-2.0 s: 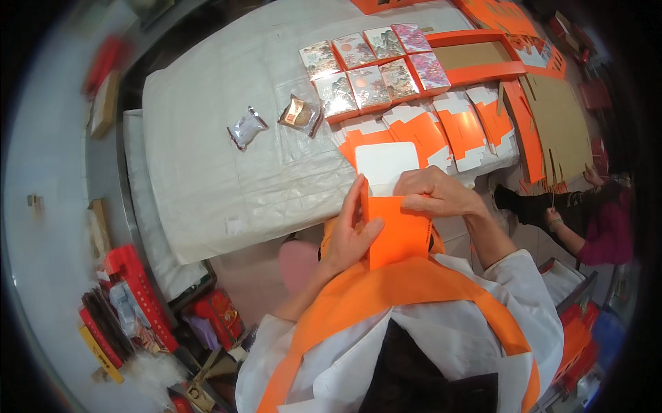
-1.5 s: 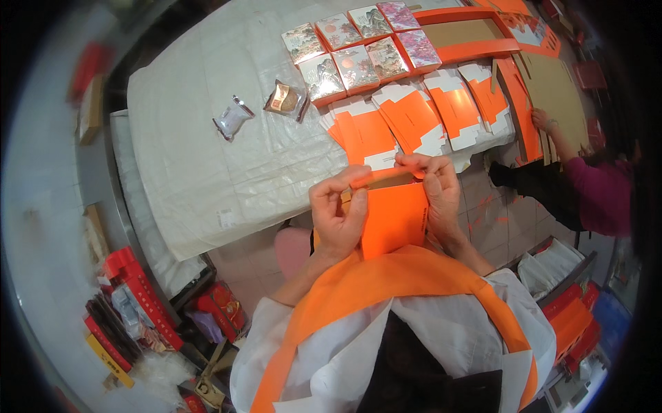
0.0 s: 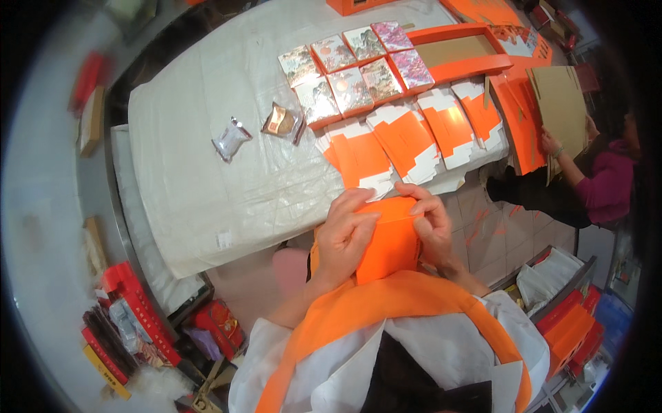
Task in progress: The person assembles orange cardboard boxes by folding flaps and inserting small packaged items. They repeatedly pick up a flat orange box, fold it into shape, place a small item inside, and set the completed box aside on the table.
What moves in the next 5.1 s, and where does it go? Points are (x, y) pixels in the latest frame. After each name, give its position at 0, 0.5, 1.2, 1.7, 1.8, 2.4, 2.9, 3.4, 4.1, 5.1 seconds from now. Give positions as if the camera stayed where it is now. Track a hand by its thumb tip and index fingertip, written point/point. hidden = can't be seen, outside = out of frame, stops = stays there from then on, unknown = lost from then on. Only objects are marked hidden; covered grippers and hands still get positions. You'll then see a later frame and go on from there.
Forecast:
orange box with landscape print: (389, 237) (393, 124) (350, 141) (361, 139) (381, 134) (394, 95) (386, 77) (378, 74) stops
left hand: (366, 219)/(373, 201) (380, 145)/(362, 127) (337, 164)/(336, 157) (342, 155)/(347, 147) (357, 151)/(370, 147) (389, 118)/(385, 115) (367, 141)/(363, 139) (342, 176)/(337, 171) (345, 178)/(339, 176) (347, 174)/(355, 169)
right hand: (413, 217)/(413, 213) (437, 119)/(429, 106) (391, 96)/(389, 104) (401, 113)/(390, 116) (396, 130)/(377, 134) (421, 99)/(413, 98) (401, 93)/(398, 96) (402, 164)/(409, 149) (364, 186)/(363, 167) (404, 170)/(392, 170)

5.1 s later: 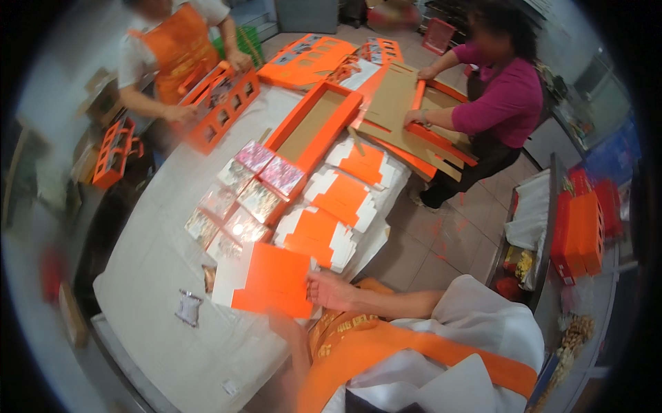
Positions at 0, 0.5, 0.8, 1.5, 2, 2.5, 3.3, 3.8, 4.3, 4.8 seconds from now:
orange box with landscape print: (271, 280) (299, 282) (295, 286) (278, 307) (278, 304) (265, 309) (305, 288) (279, 302) (324, 338) (327, 342)
left hand: (271, 303)/(279, 293) (305, 287)/(317, 278) (292, 292)/(301, 279) (263, 318)/(269, 302) (263, 318)/(269, 303) (254, 325)/(259, 308) (295, 303)/(302, 290) (284, 309)/(280, 303) (340, 323)/(301, 306) (318, 313)/(307, 294)
right hand: (310, 273)/(302, 279) (332, 279)/(318, 278) (326, 286)/(313, 284) unknown

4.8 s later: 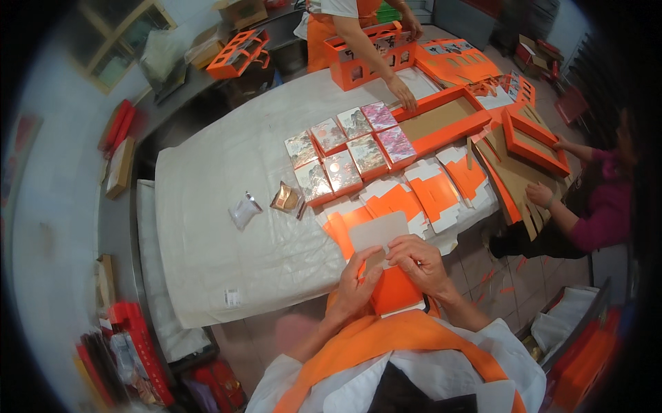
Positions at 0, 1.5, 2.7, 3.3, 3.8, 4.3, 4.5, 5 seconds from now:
orange box with landscape print: (393, 284) (393, 287) (392, 292) (330, 298) (238, 300) (259, 264) (282, 259) (308, 252)
gold and silver mooncake packet: (289, 199) (289, 199) (289, 199) (289, 199) (296, 201) (276, 212) (301, 207) (335, 207)
left hand: (376, 268)/(377, 247) (382, 274)/(369, 266) (377, 269)/(383, 264) (315, 293)/(303, 284) (226, 316)/(233, 306) (239, 275)/(231, 274) (260, 268)/(250, 265) (285, 263)/(271, 256)
right hand: (397, 259)/(394, 259) (405, 270)/(407, 253) (413, 268)/(402, 266) (329, 270)/(316, 263) (292, 208)/(287, 190) (277, 203)/(274, 188) (301, 204)/(302, 186) (345, 209)/(343, 192)

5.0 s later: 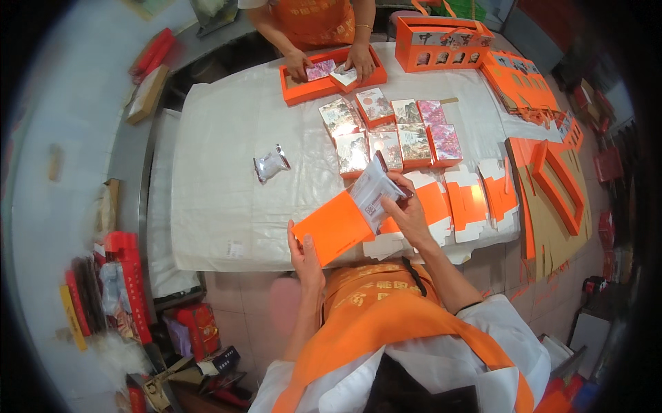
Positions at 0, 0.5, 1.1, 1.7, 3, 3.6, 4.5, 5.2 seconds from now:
orange box with landscape print: (333, 228) (338, 227) (377, 279) (376, 278) (378, 282) (362, 232) (317, 195) (294, 169)
silver mooncake packet: (271, 164) (271, 164) (271, 164) (271, 164) (271, 164) (271, 164) (271, 164) (262, 188)
left hand: (307, 234)/(292, 222) (309, 234)/(295, 221) (359, 271)/(351, 250) (356, 257)/(355, 255) (365, 258)/(369, 254) (349, 256)/(334, 233) (278, 184)/(265, 162) (270, 200)/(249, 191)
right hand: (387, 198)/(389, 178) (387, 215)/(388, 211) (382, 244)/(381, 245) (395, 253)/(390, 254) (400, 252)/(390, 253) (388, 205)/(383, 194) (327, 199)/(335, 191) (330, 210)/(331, 207)

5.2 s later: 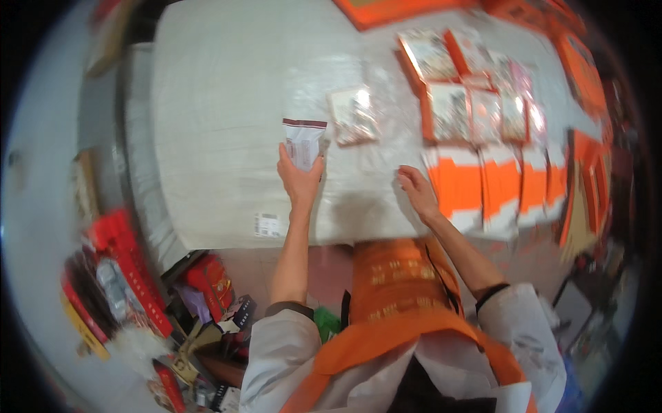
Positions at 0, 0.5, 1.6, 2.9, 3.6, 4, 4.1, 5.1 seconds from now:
orange cardboard box with white flaps: (502, 186) (502, 186) (499, 180) (504, 231) (509, 321) (497, 309) (498, 309) (502, 320)
silver mooncake packet: (304, 142) (349, 178) stops
left hand: (318, 160)/(280, 146) (420, 202)/(415, 181) (483, 189)/(477, 181) (484, 236)/(477, 217) (504, 307)/(515, 271) (486, 288)/(491, 271) (488, 284)/(489, 273) (501, 294)/(501, 281)
right hand: (402, 177)/(400, 169) (462, 210)/(469, 196) (491, 190)/(485, 189) (493, 293)/(482, 290) (524, 287)/(516, 288) (510, 280)/(509, 277) (511, 278)/(512, 275) (523, 284)/(519, 272)

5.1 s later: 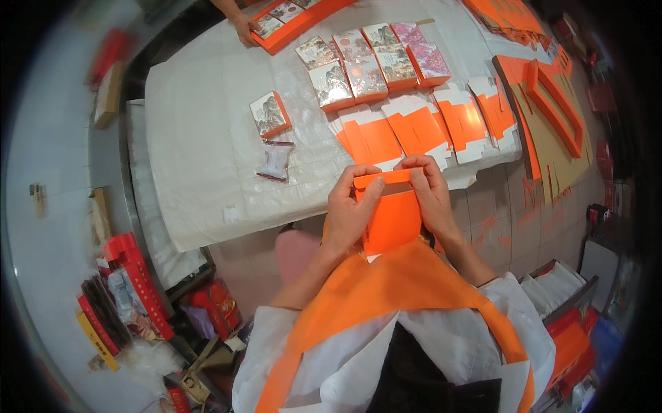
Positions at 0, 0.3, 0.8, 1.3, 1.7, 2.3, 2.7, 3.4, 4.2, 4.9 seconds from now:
orange cardboard box with white flaps: (390, 214) (391, 216) (353, 230) (219, 262) (235, 225) (236, 193) (282, 170) (297, 153) (370, 212) (369, 216)
silver mooncake packet: (275, 160) (275, 160) (275, 160) (279, 163) (272, 162) (270, 148) (324, 128) (320, 119) (346, 180) hidden
left hand: (379, 188)/(375, 176) (374, 187)/(374, 180) (350, 221)/(330, 204) (223, 263)/(230, 247) (217, 244)/(223, 233) (216, 207)/(211, 202) (257, 178)/(243, 167) (273, 161)/(268, 153) (338, 186)/(336, 159) (344, 194)/(345, 190)
right hand: (411, 175)/(404, 167) (409, 174)/(398, 177) (353, 196)/(346, 198) (285, 161)/(285, 134) (275, 156)/(280, 153) (278, 147)/(283, 125) (332, 123)/(335, 110) (348, 132)/(348, 111) (385, 174)/(389, 187) (396, 179)/(396, 178)

